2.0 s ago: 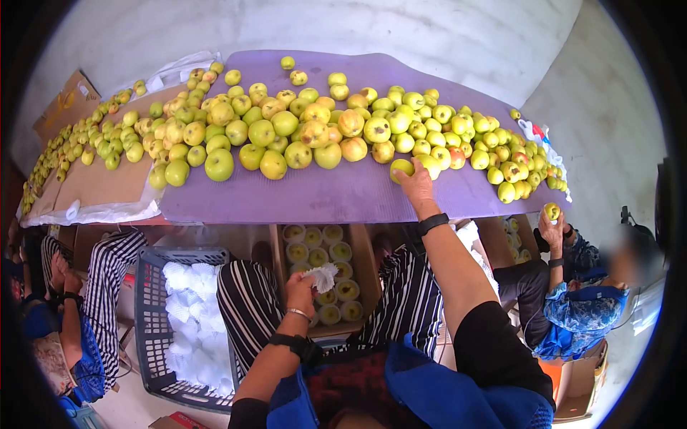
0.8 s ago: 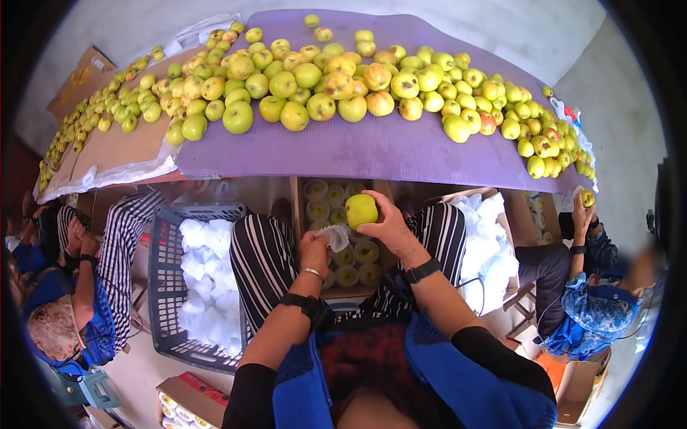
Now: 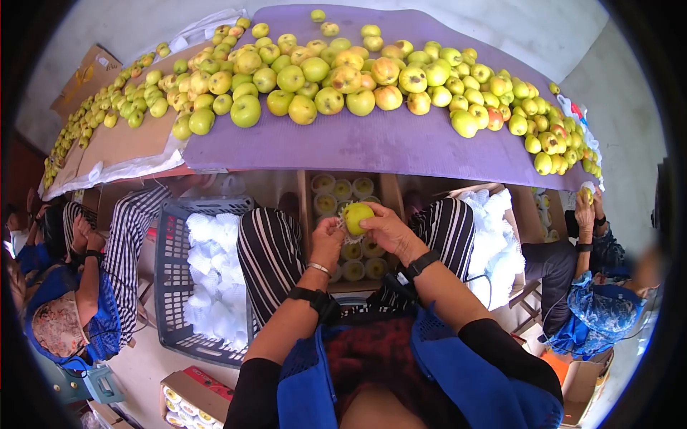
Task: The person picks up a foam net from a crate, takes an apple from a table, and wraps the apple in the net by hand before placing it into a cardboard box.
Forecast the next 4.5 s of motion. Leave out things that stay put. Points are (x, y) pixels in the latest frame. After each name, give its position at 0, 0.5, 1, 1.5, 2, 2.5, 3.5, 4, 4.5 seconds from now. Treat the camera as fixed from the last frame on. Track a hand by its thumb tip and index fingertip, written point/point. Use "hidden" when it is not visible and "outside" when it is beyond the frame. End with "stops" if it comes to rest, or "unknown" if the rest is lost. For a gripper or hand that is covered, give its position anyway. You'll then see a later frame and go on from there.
yellow-green apple: (357, 218) (357, 219) (352, 225) (342, 223) (338, 222) (337, 224) (352, 230) (345, 217) (341, 224)
left hand: (342, 226)/(340, 221) (339, 226)/(338, 224) (344, 224)/(337, 219) (340, 225)/(330, 213) (338, 227)/(326, 211) (340, 225)/(332, 211) (351, 229)/(344, 216) (333, 222)/(342, 209) (320, 219)/(337, 208)
right hand: (362, 223)/(353, 207) (355, 235)/(358, 203) (355, 236)/(351, 206) (361, 226)/(361, 207) (362, 222)/(360, 218) (375, 204)/(376, 200) (367, 214)/(367, 206) (346, 235)/(343, 226) (361, 225)/(369, 215)

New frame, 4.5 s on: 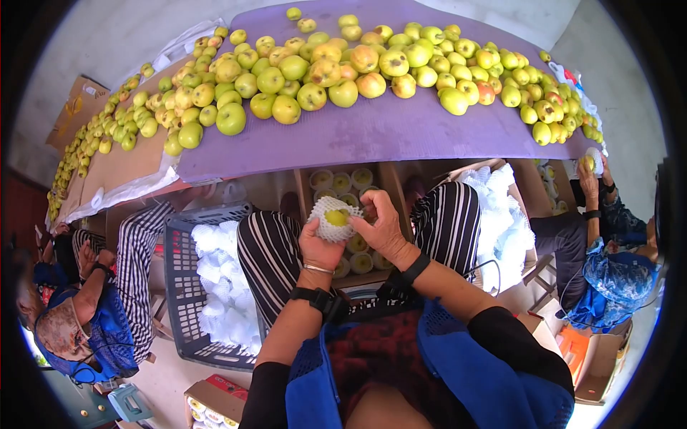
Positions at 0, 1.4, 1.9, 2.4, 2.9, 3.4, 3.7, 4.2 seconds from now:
yellow-green apple: (336, 219) (350, 244) (369, 198) (380, 241) hidden hidden hidden hidden
white foam net: (335, 221) (343, 244) (366, 200) (379, 236) hidden hidden hidden hidden
left hand: (314, 216)/(331, 203) (320, 209)/(353, 216) (295, 219)/(312, 222) (286, 213)/(306, 213) (285, 205)/(304, 203) (286, 203)/(306, 202) (287, 206)/(306, 206) (307, 200)/(322, 201)
right hand: (356, 218)/(363, 206) (358, 245)/(337, 218) (365, 197)/(367, 191) (368, 254)/(370, 242) (362, 264)/(360, 255) (361, 265)/(361, 260) (363, 264)/(362, 257) (353, 254)/(344, 242)

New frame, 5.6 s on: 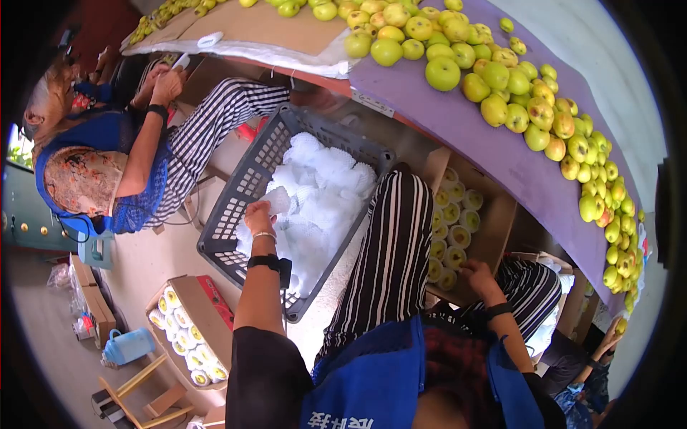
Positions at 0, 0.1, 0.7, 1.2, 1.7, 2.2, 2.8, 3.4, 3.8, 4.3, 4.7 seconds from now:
white foam net: (276, 201) (286, 193) (479, 215) (486, 254) (484, 252) (488, 256) (488, 258) (473, 269) (471, 269) (469, 263) (473, 262)
left hand: (267, 203)/(263, 201) (279, 195)/(272, 189) (470, 219)/(477, 191) (477, 250)/(479, 240) (474, 249)/(474, 242) (484, 268)/(484, 261) (486, 257)/(482, 256) (486, 257)/(489, 256) (482, 260)/(485, 260) (470, 247)/(478, 252) (481, 256)/(486, 254)
right hand: (464, 271)/(463, 266) (463, 271)/(463, 266) (488, 260)/(482, 256) (499, 264)/(497, 252) (491, 257)/(499, 256) (492, 255)/(498, 252) (496, 254)/(501, 248) (480, 260)/(483, 251) (481, 264)/(485, 255) (484, 261)/(488, 255) (486, 260)/(490, 255)

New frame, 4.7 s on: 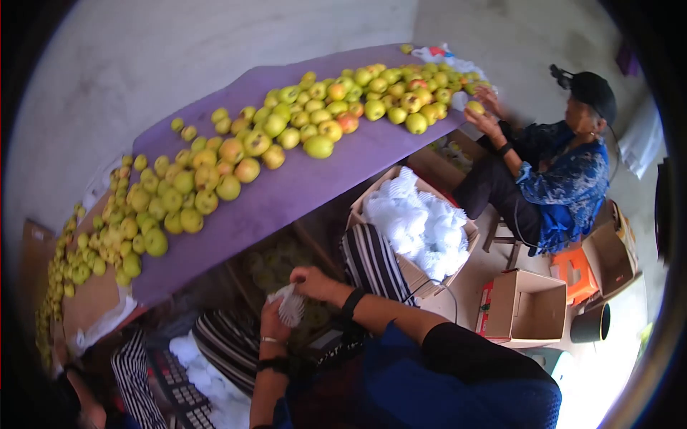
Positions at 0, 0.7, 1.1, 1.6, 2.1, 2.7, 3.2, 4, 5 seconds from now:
white foam net: (287, 305) (275, 292) (272, 290) (283, 299) (284, 308) (281, 300) (278, 288) hidden (290, 297)
left hand: (282, 298)/(287, 289) (267, 297)/(265, 297) (264, 297)/(263, 292) (274, 306)/(270, 298) (273, 304)/(269, 297) (274, 299)/(269, 299) (282, 298)/(280, 290) (257, 298)/(269, 313) (268, 296)/(272, 294)
right hand: (294, 290)/(293, 284) (284, 287)/(284, 284) (286, 288)/(283, 283) (291, 291)/(281, 282) (285, 295)/(280, 283) (289, 321)/(282, 314) (281, 305)/(287, 309) (292, 324)/(295, 318) (301, 308)/(301, 299)

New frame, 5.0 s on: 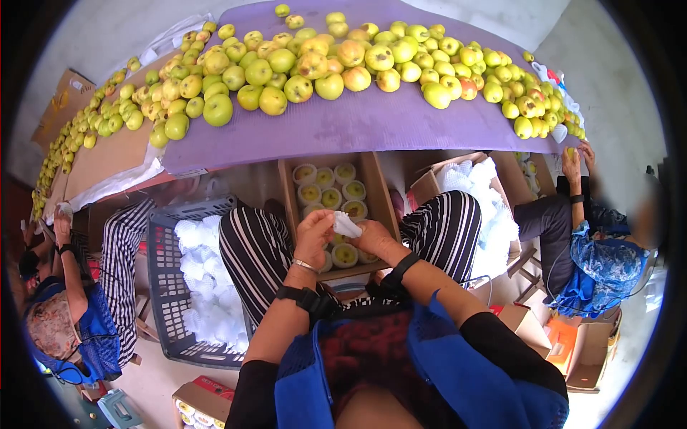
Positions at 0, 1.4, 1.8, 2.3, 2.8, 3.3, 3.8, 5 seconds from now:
white foam net: (346, 225) (339, 218) (340, 219) (339, 218) (330, 216) (332, 216) (331, 221) (348, 212)
large yellow-green apple: (436, 95) (436, 95) (436, 95) (420, 106) (362, 199) (350, 225) (352, 219) (346, 218)
left hand: (329, 215)/(332, 214) (333, 219)/(330, 216) (332, 218)/(331, 216) (331, 218)/(329, 216) (323, 216)/(321, 217) (329, 216)/(326, 214) (326, 213)/(326, 213) (346, 218)/(339, 208)
right hand: (348, 241)/(351, 232) (356, 204)/(356, 197) (424, 108)/(440, 85) (410, 114)/(427, 96) (368, 208)/(360, 185) (362, 225)/(349, 210) (357, 226)/(352, 210) (355, 222)/(353, 195)

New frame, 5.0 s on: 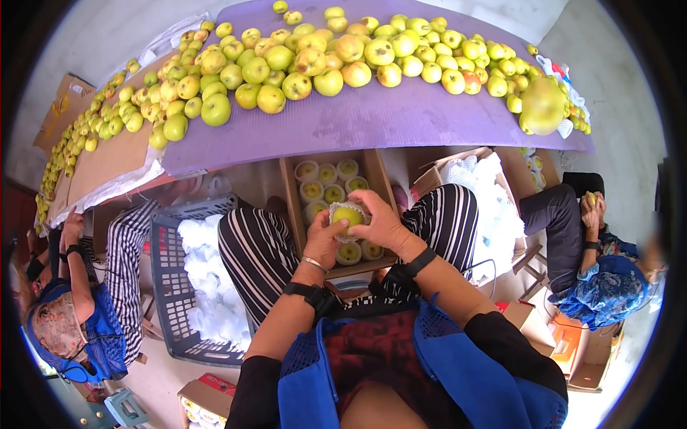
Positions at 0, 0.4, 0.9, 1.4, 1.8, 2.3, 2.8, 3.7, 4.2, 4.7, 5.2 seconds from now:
white foam net: (348, 214) (349, 212) (350, 217) (346, 222) (348, 223) (345, 214) (345, 214) (348, 224) (333, 209) (342, 222) (353, 226)
large yellow-green apple: (347, 220) (348, 216) (352, 223) (346, 225) (348, 224) (342, 223) (340, 221) (347, 228) (333, 210) (344, 219) (353, 227)
left hand: (346, 220)/(339, 209) (345, 223)/(338, 205) (348, 229)/(341, 208) (345, 227)/(335, 209) (350, 231)/(333, 218) (346, 224)/(333, 204) (338, 219)/(333, 205) (350, 225)/(341, 212) (312, 212)/(331, 202) (319, 214)/(333, 202) (330, 215)/(345, 203)
right hand: (355, 226)/(353, 198) (366, 209)/(362, 200) (366, 209)/(362, 204) (361, 217)/(358, 207) (360, 215)/(355, 207) (359, 219)/(352, 210) (367, 200)/(370, 193) (360, 210)/(360, 204) (336, 247)/(332, 240) (359, 215)/(365, 200) (366, 200)/(362, 206)

